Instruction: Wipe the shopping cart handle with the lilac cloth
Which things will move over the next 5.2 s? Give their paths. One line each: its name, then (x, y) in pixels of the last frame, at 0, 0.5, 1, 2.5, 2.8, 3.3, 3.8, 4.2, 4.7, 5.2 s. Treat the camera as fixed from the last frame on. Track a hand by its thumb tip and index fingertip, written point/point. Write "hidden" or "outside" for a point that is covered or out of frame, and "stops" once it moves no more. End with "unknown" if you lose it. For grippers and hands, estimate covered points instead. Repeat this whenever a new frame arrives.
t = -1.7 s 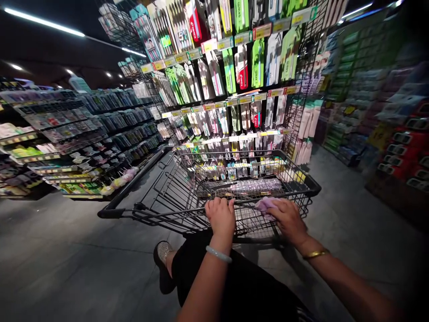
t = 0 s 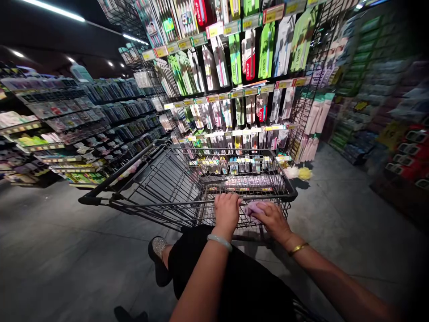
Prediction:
black wire shopping cart: (204, 186) (203, 184) (203, 184) (194, 186) (193, 187) (192, 187) (195, 186) (197, 186) stops
lilac cloth: (254, 208) (253, 234) (259, 240) hidden hidden hidden hidden (269, 205) (281, 202) (286, 208)
left hand: (241, 199)/(239, 202) (239, 198)/(236, 203) (237, 195)/(232, 205) (242, 204)/(242, 203) (251, 209)/(251, 200) (250, 205)/(247, 207) (249, 205)/(248, 207) (249, 205)/(248, 208) (249, 206)/(250, 203) (249, 209)/(245, 212)
right hand: (260, 215)/(251, 214) (249, 224)/(248, 224) (254, 225)/(256, 223) unknown

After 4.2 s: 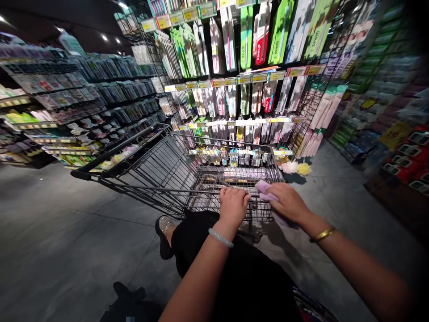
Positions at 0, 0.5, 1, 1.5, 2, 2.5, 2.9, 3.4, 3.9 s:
black wire shopping cart: (198, 174) (197, 173) (198, 177) (205, 179) (210, 177) (215, 176) (222, 182) (228, 185) (238, 190)
lilac cloth: (269, 196) (281, 193) (286, 199) (282, 220) (263, 204) (281, 209) (290, 231) (301, 228) (313, 262)
left hand: (250, 194)/(248, 197) (250, 195)/(251, 192) (250, 198)/(246, 201) (243, 201)/(237, 210) (238, 198)/(236, 207) (287, 237)/(273, 223) (299, 270)/(273, 250) (306, 290)/(277, 256) (318, 306)/(291, 266)
right hand: (269, 196)/(266, 194) (269, 185)/(269, 186) (269, 197)/(271, 199) (267, 213)/(266, 216) (270, 202)/(263, 199) (276, 205)/(274, 204) (283, 223)/(282, 221) (288, 213)/(289, 212) (296, 250)/(291, 251)

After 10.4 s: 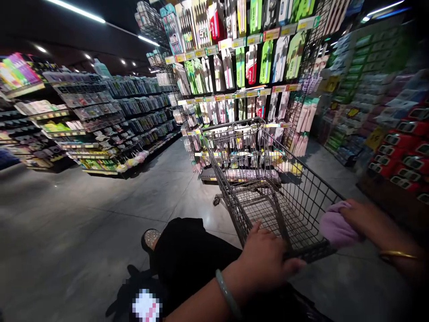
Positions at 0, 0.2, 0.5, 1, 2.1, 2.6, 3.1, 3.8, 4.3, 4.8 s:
black wire shopping cart: (265, 192) (269, 194) (274, 192) (266, 192) (237, 188) (234, 188) (235, 183) (248, 184) (257, 188) (255, 176)
lilac cloth: hidden (328, 230) (278, 231) (245, 225) (188, 217) (238, 220) (228, 192) (242, 201) (245, 212) (234, 191)
left hand: (302, 267)/(284, 252) (305, 276)/(290, 260) (278, 257)/(271, 252) (235, 233)/(232, 232) (179, 208)/(182, 207) (187, 213)/(176, 200) (194, 210)/(172, 206) (214, 229)/(195, 213) (211, 222)/(202, 208) (202, 201)/(205, 204)

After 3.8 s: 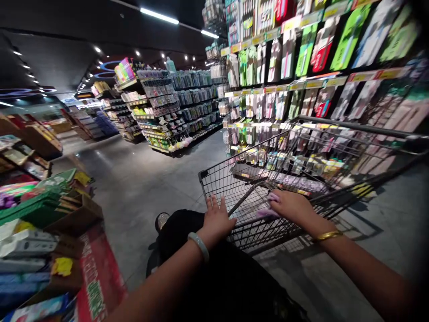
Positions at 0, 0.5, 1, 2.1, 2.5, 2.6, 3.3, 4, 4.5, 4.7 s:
black wire shopping cart: (282, 188) (292, 195) (293, 181) (295, 175) (289, 172) (288, 173) (279, 171) (285, 173) (288, 169) (288, 168)
lilac cloth: (271, 204) (272, 215) (264, 191) (251, 180) (239, 180) (236, 184) (233, 187) (241, 186) (272, 184) (267, 180)
left hand: (235, 220)/(220, 199) (234, 212)/(228, 198) (229, 191)/(231, 195) (231, 173)/(230, 181) (232, 178)/(231, 185) (231, 177)/(231, 184) (226, 176)/(224, 165) (237, 180)/(235, 181) (252, 178)/(252, 177) (259, 182)/(254, 185)
right hand: (272, 201)/(275, 202) (277, 212)/(277, 204) (268, 189)/(270, 187) (255, 189)/(250, 177) (241, 172)/(239, 168) (235, 182)/(235, 173) (232, 183)/(232, 177) (246, 187)/(244, 180) (278, 187)/(272, 179) (273, 185)/(265, 179)

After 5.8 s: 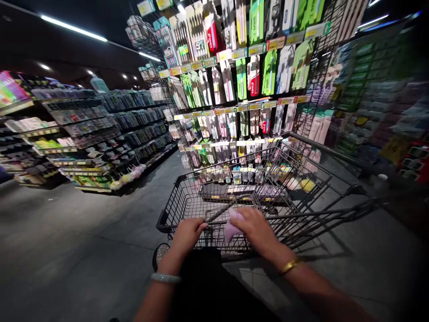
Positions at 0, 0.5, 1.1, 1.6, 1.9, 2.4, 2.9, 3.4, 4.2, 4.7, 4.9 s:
black wire shopping cart: (251, 199) (242, 201) (232, 202) (230, 202) (230, 202) (228, 201) (230, 203) (227, 204) (227, 203) (235, 200) (236, 201)
lilac cloth: (233, 226) (233, 223) (237, 225) (259, 219) (246, 222) (252, 220) (252, 220) (260, 221) (264, 220) (258, 227) (251, 247)
left hand: (206, 223)/(203, 230) (220, 221)/(220, 220) (226, 224)/(225, 226) (223, 223)/(222, 224) (229, 226)/(231, 223) (228, 226)/(228, 226) (227, 226)/(227, 227) (227, 227)/(229, 225) (227, 227)/(226, 224) (235, 227)/(235, 216) (235, 227)/(235, 221)
right hand: (240, 226)/(232, 221) (239, 227)/(229, 221) (236, 233)/(236, 217) (265, 223)/(256, 214) (254, 227)/(244, 220) (262, 229)/(247, 222) (263, 232)/(250, 230) (271, 229)/(261, 230) (262, 237)/(253, 238) (256, 247)/(251, 248) (247, 259)/(249, 261)

